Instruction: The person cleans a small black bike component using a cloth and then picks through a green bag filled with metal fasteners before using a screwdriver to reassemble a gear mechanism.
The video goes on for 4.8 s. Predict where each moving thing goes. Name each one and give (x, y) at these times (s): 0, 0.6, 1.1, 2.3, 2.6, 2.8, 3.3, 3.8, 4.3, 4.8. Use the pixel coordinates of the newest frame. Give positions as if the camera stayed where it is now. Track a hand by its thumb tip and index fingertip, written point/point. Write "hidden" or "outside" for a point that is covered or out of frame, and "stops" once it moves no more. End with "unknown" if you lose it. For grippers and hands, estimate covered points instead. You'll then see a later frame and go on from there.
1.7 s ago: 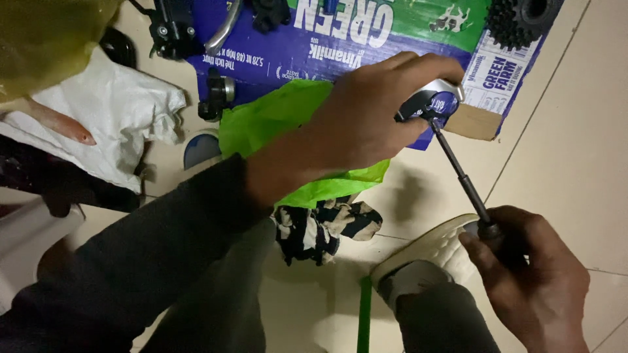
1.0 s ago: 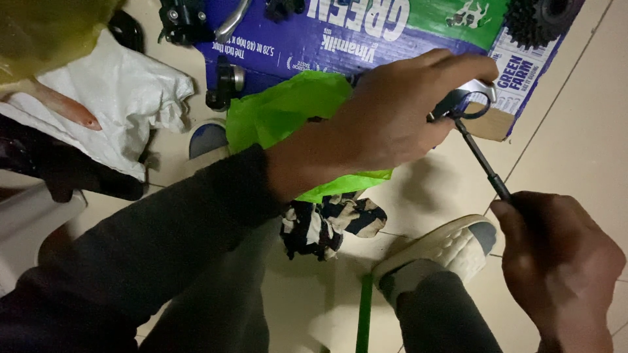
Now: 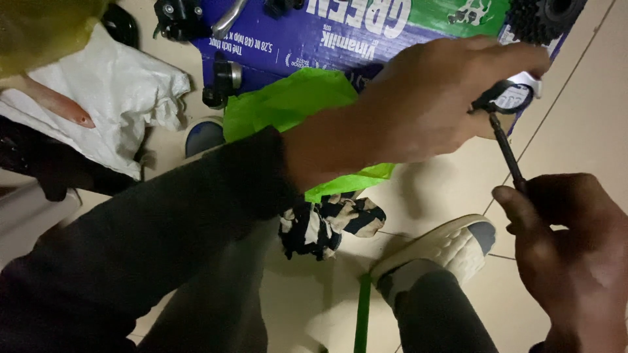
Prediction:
black and silver bike bell with ring clamp: (504, 94) (533, 96) (526, 101) (466, 89) (468, 98) (457, 99) (445, 69) (438, 49) (435, 49) (429, 59)
wooden-handled screwdriver: (521, 186) (533, 187) (520, 192) (525, 149) (522, 136) (521, 129) (517, 112) (517, 97) (521, 123) (537, 105)
left hand: (495, 125)/(539, 65) (498, 119)/(567, 59) (495, 124)/(560, 71) (490, 73)/(499, 59) (492, 83)/(495, 68) (482, 86)/(485, 69) (452, 66)/(455, 43) (441, 58)/(451, 33) (437, 52)/(448, 28) (431, 52)/(433, 36)
right hand: (502, 189)/(523, 195) (521, 187)/(526, 192) (515, 191)/(511, 194) (505, 148)/(499, 138) (472, 127)/(472, 119) (464, 132)/(469, 135) (475, 111)/(482, 108) (476, 104)/(487, 97) (507, 120)/(523, 113) (481, 99)/(492, 96)

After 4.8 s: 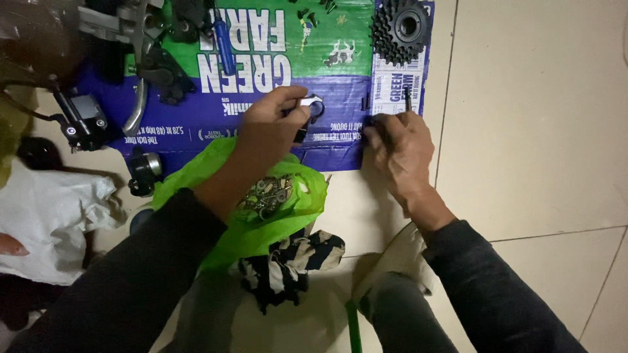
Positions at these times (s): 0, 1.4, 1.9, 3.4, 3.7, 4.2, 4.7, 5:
black and silver bike bell with ring clamp: (306, 112) (308, 127) (309, 124) (309, 139) (311, 142) stops
wooden-handled screwdriver: (410, 123) (409, 160) stops
left hand: (302, 108)/(303, 92) (298, 111)/(305, 97) (298, 111)/(306, 95) (302, 120)/(309, 104) (305, 120)/(310, 104) (304, 120)/(310, 106) (306, 126)/(310, 109) (306, 127)/(310, 112)
right hand: (367, 128)/(376, 123) (340, 131)/(335, 128) (339, 130)/(335, 129) (331, 140)/(328, 138) (335, 140)/(330, 143) (334, 142)/(330, 145) (333, 143)/(335, 154) (335, 148)/(334, 164)

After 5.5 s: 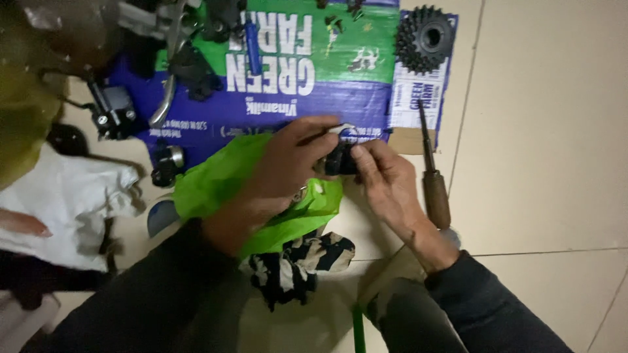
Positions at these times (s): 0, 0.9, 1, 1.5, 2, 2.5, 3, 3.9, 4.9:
black and silver bike bell with ring clamp: (339, 153) (334, 148) (334, 148) (335, 150) (311, 136) (313, 126) (306, 126) (310, 121) (312, 132)
wooden-handled screwdriver: (431, 167) (431, 167) (431, 167) (431, 167) (430, 166) (436, 216) (398, 219) (409, 208) (395, 218)
left hand: (334, 128)/(336, 118) (330, 127)/(337, 114) (329, 127)/(337, 113) (331, 129)/(339, 115) (301, 115)/(318, 108) (312, 116)/(334, 110) (304, 114)/(322, 98) (311, 115)/(318, 96) (308, 120)/(326, 102)
right hand: (358, 151)/(355, 158) (354, 153)/(353, 157) (354, 153)/(352, 159) (357, 152)/(353, 158) (417, 200)/(447, 178) (432, 253)/(440, 229) (409, 266)/(418, 234) (425, 250)/(444, 214) (408, 256)/(414, 245)

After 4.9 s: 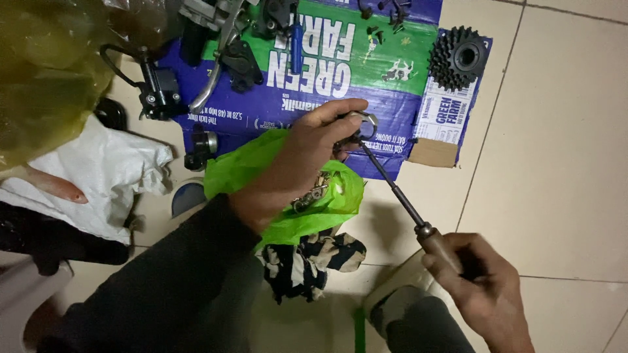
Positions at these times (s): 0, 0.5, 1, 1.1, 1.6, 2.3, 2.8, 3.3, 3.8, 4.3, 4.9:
black and silver bike bell with ring clamp: (354, 130) (357, 133) (362, 134) (360, 132) (359, 131) (359, 131) (359, 134) (360, 138) (363, 141) (340, 121) (359, 148)
wooden-handled screwdriver: (418, 222) (416, 226) (417, 223) (415, 224) (412, 223) (412, 223) (409, 224) (408, 225) (408, 228) (421, 220) (404, 198)
left hand: (355, 118)/(369, 105) (361, 122)/(374, 107) (366, 124)/(377, 109) (364, 123)/(376, 108) (360, 121)/(373, 104) (359, 122)/(371, 105) (360, 124)/(372, 109) (363, 127)/(375, 112) (364, 130)/(376, 117) (347, 119)/(350, 97) (355, 148)/(362, 124)
right hand: (427, 259)/(434, 249) (433, 252)/(422, 251) (424, 264)/(438, 247) (428, 260)/(431, 254) (434, 252)/(422, 241) (428, 254)/(416, 249) (419, 260)/(416, 234) (415, 263)/(419, 239) (420, 253)/(411, 234) (423, 240)/(425, 223) (414, 224)/(415, 201)

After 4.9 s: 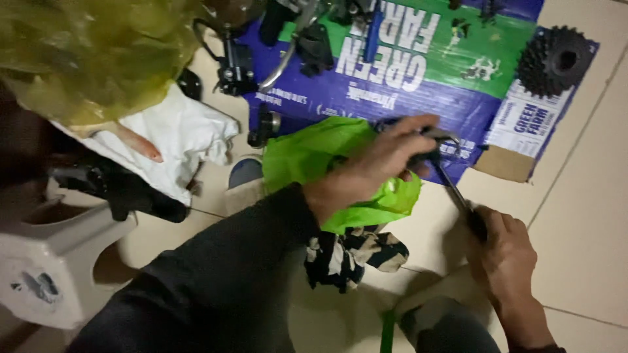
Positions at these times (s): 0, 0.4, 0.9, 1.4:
black and silver bike bell with ring clamp: (433, 145) (435, 181) (431, 201) (459, 211)
wooden-handled screwdriver: (465, 207) (457, 201) (447, 194) (437, 187)
left hand: (431, 144)/(439, 121) (440, 196)/(440, 151) (428, 219)/(435, 170) (251, 157)/(235, 129)
right hand: (472, 236)/(476, 212) (473, 218)/(472, 192) (455, 216)/(454, 191) (483, 220)/(477, 216)

